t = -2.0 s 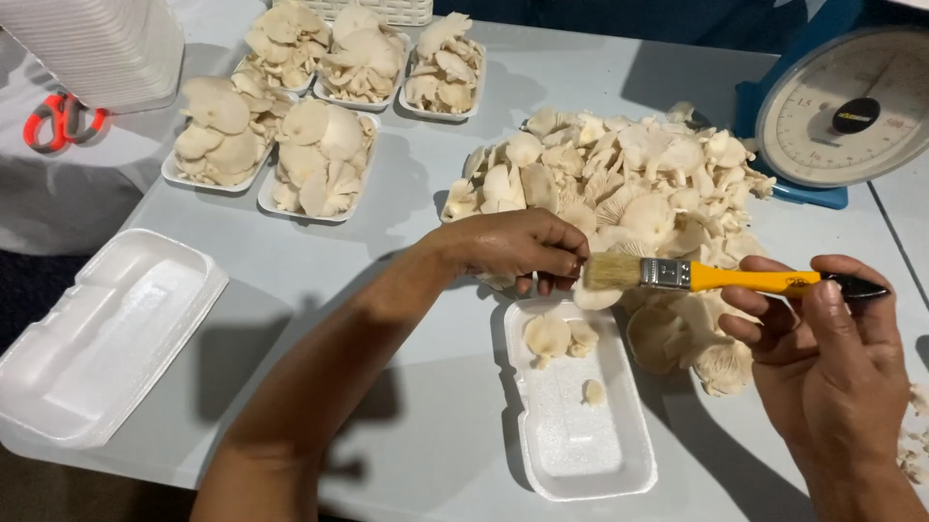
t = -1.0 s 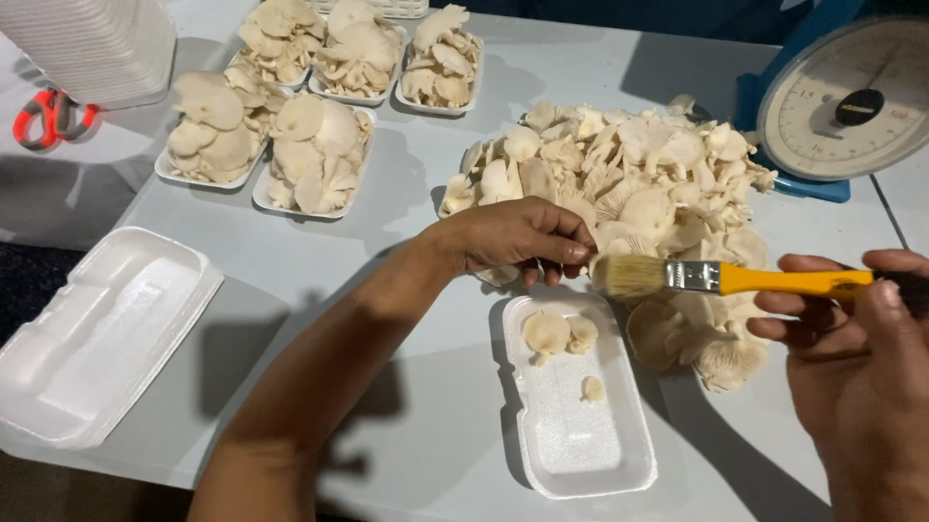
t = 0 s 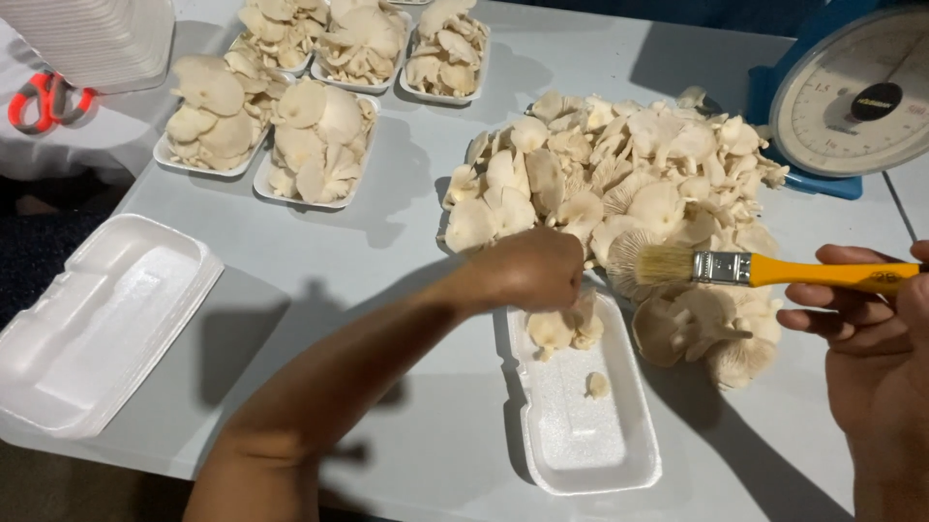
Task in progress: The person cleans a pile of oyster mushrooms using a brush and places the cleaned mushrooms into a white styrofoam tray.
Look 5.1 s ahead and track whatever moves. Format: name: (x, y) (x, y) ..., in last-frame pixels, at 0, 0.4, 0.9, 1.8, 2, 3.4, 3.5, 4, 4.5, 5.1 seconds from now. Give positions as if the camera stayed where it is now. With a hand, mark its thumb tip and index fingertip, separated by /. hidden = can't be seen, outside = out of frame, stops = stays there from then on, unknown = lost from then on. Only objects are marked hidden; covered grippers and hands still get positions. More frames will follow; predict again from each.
yellow-handled brush: (791, 271) (790, 274) (772, 284) (752, 300) (746, 301) (753, 293) stops
pale oyster mushroom with stem: (579, 215) (579, 215) (579, 215) (579, 215) (579, 215) (579, 215) (579, 215) (588, 234) (596, 254) (594, 281)
left hand: (565, 301)/(558, 314) (568, 332)/(559, 334) (456, 199)/(474, 205) (447, 210)/(466, 210) (454, 206)/(465, 202) (576, 241)/(579, 237) (572, 246)/(581, 259) (565, 252)/(595, 253) (584, 236)/(592, 233) (608, 250)/(603, 262)
right hand: (921, 282)/(905, 249) (920, 283)/(902, 252) (900, 285)/(880, 253) (864, 283)/(850, 257) (850, 287)/(844, 255) (851, 279)/(846, 250) (854, 280)/(847, 251) (852, 280)/(847, 251) (862, 282)/(856, 251) (888, 300)/(865, 259)

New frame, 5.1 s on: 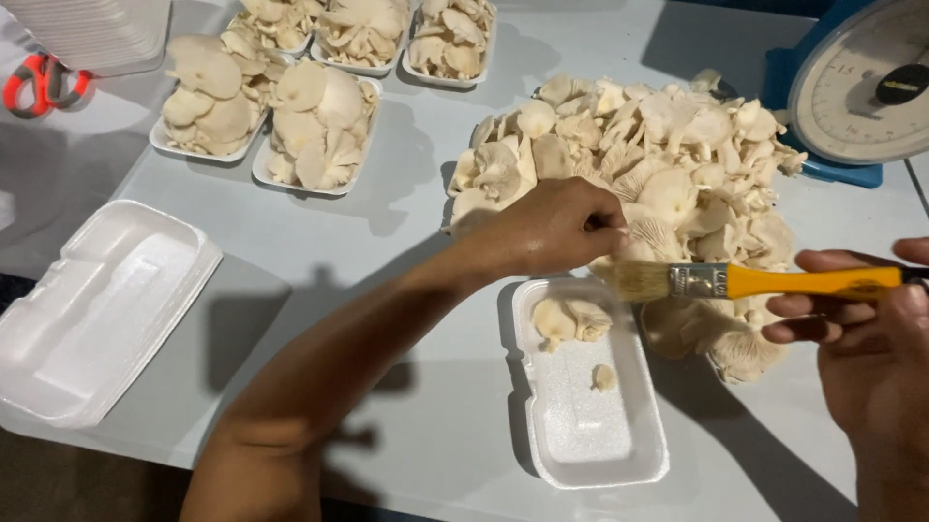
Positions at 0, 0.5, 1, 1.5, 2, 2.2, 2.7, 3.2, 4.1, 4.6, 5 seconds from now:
yellow-handled brush: (769, 281) (766, 284) (769, 284) (789, 272) (786, 274) (785, 276) (779, 281) (776, 283) (780, 284) (836, 280) (890, 332)
pale oyster mushroom with stem: (607, 270) (617, 279) (608, 303) (591, 301) (567, 302) (566, 303) (541, 321) (546, 320) (545, 324) (570, 339) (570, 339)
left hand: (620, 238)/(614, 250) (648, 247)/(625, 272) (623, 294)/(614, 287) (571, 275)/(607, 286) (543, 270)/(577, 283) (543, 276)/(567, 281) (538, 302)/(545, 286) (542, 304)/(550, 294) (536, 301)/(533, 280) (550, 276)/(546, 284) (587, 284)/(567, 290)
right hand: (916, 292)/(891, 249) (900, 284)/(882, 243) (910, 285)/(889, 247) (918, 272)/(899, 237) (914, 272)/(896, 239) (912, 272)/(895, 239) (902, 273)/(886, 239) (899, 273)/(883, 240) (901, 272)/(882, 239) outside/(879, 248) (903, 269)/(865, 268)

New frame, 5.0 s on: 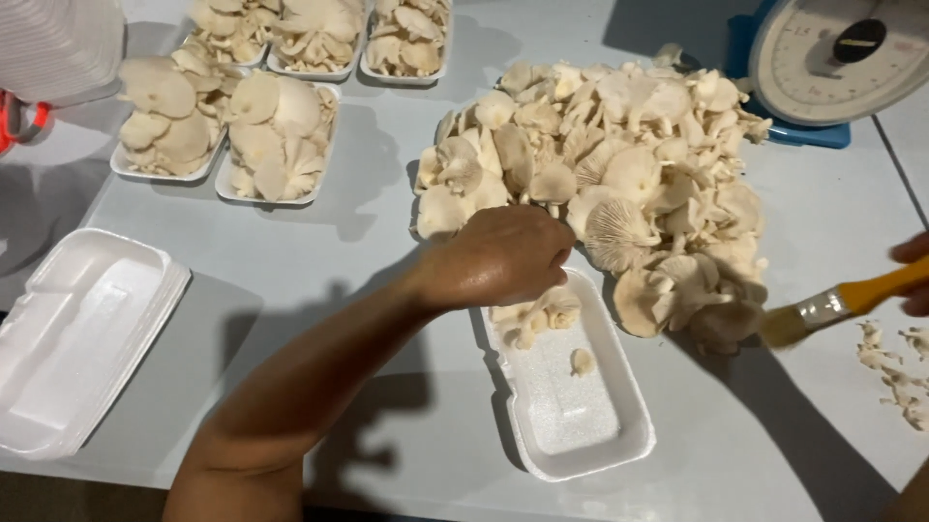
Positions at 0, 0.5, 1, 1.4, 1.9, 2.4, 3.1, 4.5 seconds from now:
yellow-handled brush: (871, 291) (823, 249) (844, 194) (926, 190) (914, 201) (907, 202) (909, 207) (877, 215)
white styrofoam tray with a few mushrooms: (568, 373) (602, 408) stops
large gilled oyster mushroom: (611, 225) (611, 225) (611, 225) (601, 230) (589, 237) (627, 247) (582, 234) hidden
left hand: (555, 272)/(536, 280) (593, 294)/(562, 313) (599, 232)/(587, 240) (679, 276)/(664, 212) (681, 345)/(684, 265) (625, 251)/(624, 248) (591, 149)/(598, 177) (548, 216)/(546, 235)
right hand: (878, 227)/(841, 229) (906, 209)/(903, 180) outside outside outside outside outside outside/(923, 178)

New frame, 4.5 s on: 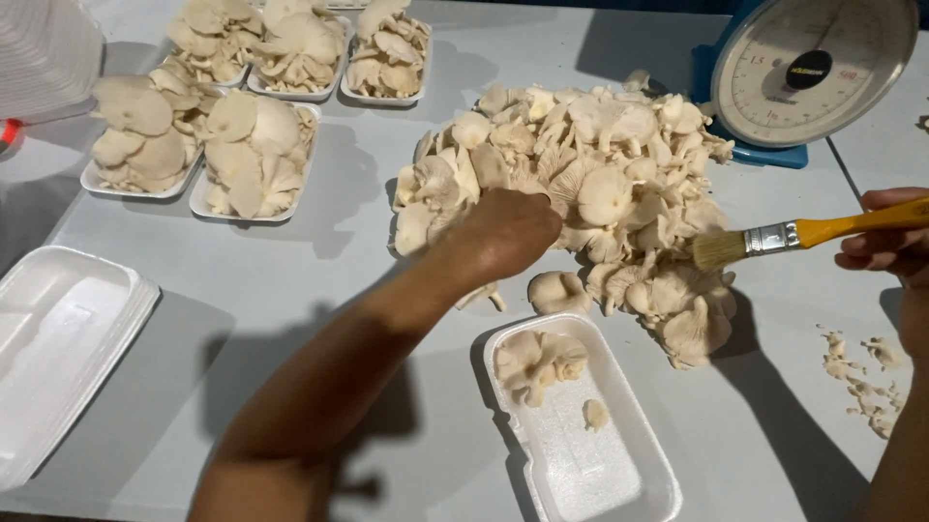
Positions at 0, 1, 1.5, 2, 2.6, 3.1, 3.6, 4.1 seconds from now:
yellow-handled brush: (832, 229) (833, 226) (831, 227) (827, 228) (844, 237) (851, 241) (903, 239) (800, 243)
small oyster mushroom: hidden (571, 331) (580, 353) stops
smooth-capped oyster mushroom: (557, 293) (557, 293) (557, 293) (557, 293) (579, 305) hidden hidden hidden
left hand: (522, 231)/(520, 249) (567, 319)/(576, 320) (544, 229)/(562, 224) (582, 356)/(586, 391) (548, 293)/(545, 310) (536, 242)/(542, 247) (570, 327)/(565, 327) (566, 303)/(557, 317)
right hand: (925, 212)/(871, 194) outside/(874, 191) (923, 212)/(867, 195) outside/(867, 194) outside/(887, 200) outside/(911, 189) outside (873, 216)/(858, 192)

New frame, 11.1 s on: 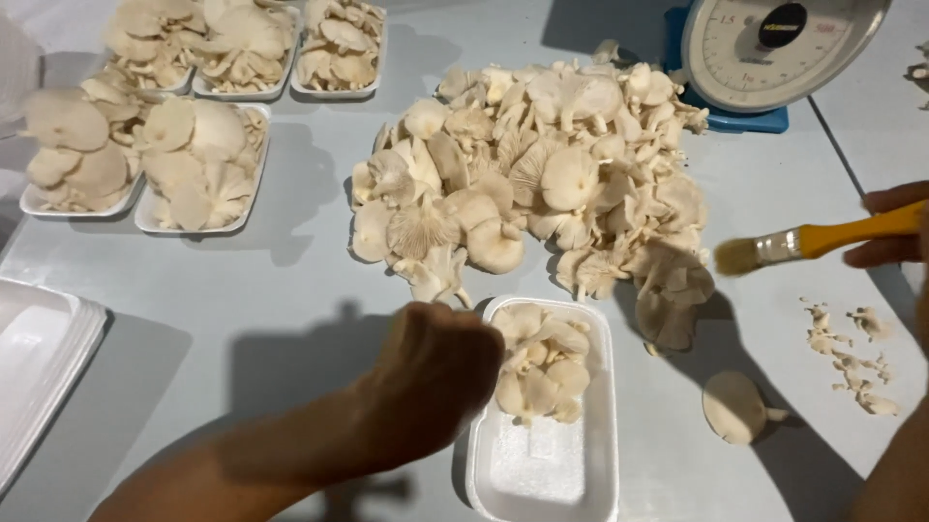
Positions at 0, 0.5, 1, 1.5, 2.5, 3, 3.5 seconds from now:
yellow-handled brush: hidden (774, 248) (720, 216) (701, 221) (780, 215) (806, 214) (794, 224)
left hand: (440, 358)/(458, 390) (514, 263)/(508, 304) (558, 159)/(578, 129) (551, 195)/(572, 178) (540, 176)/(549, 158) (544, 270)/(548, 233) (509, 209)/(521, 222)

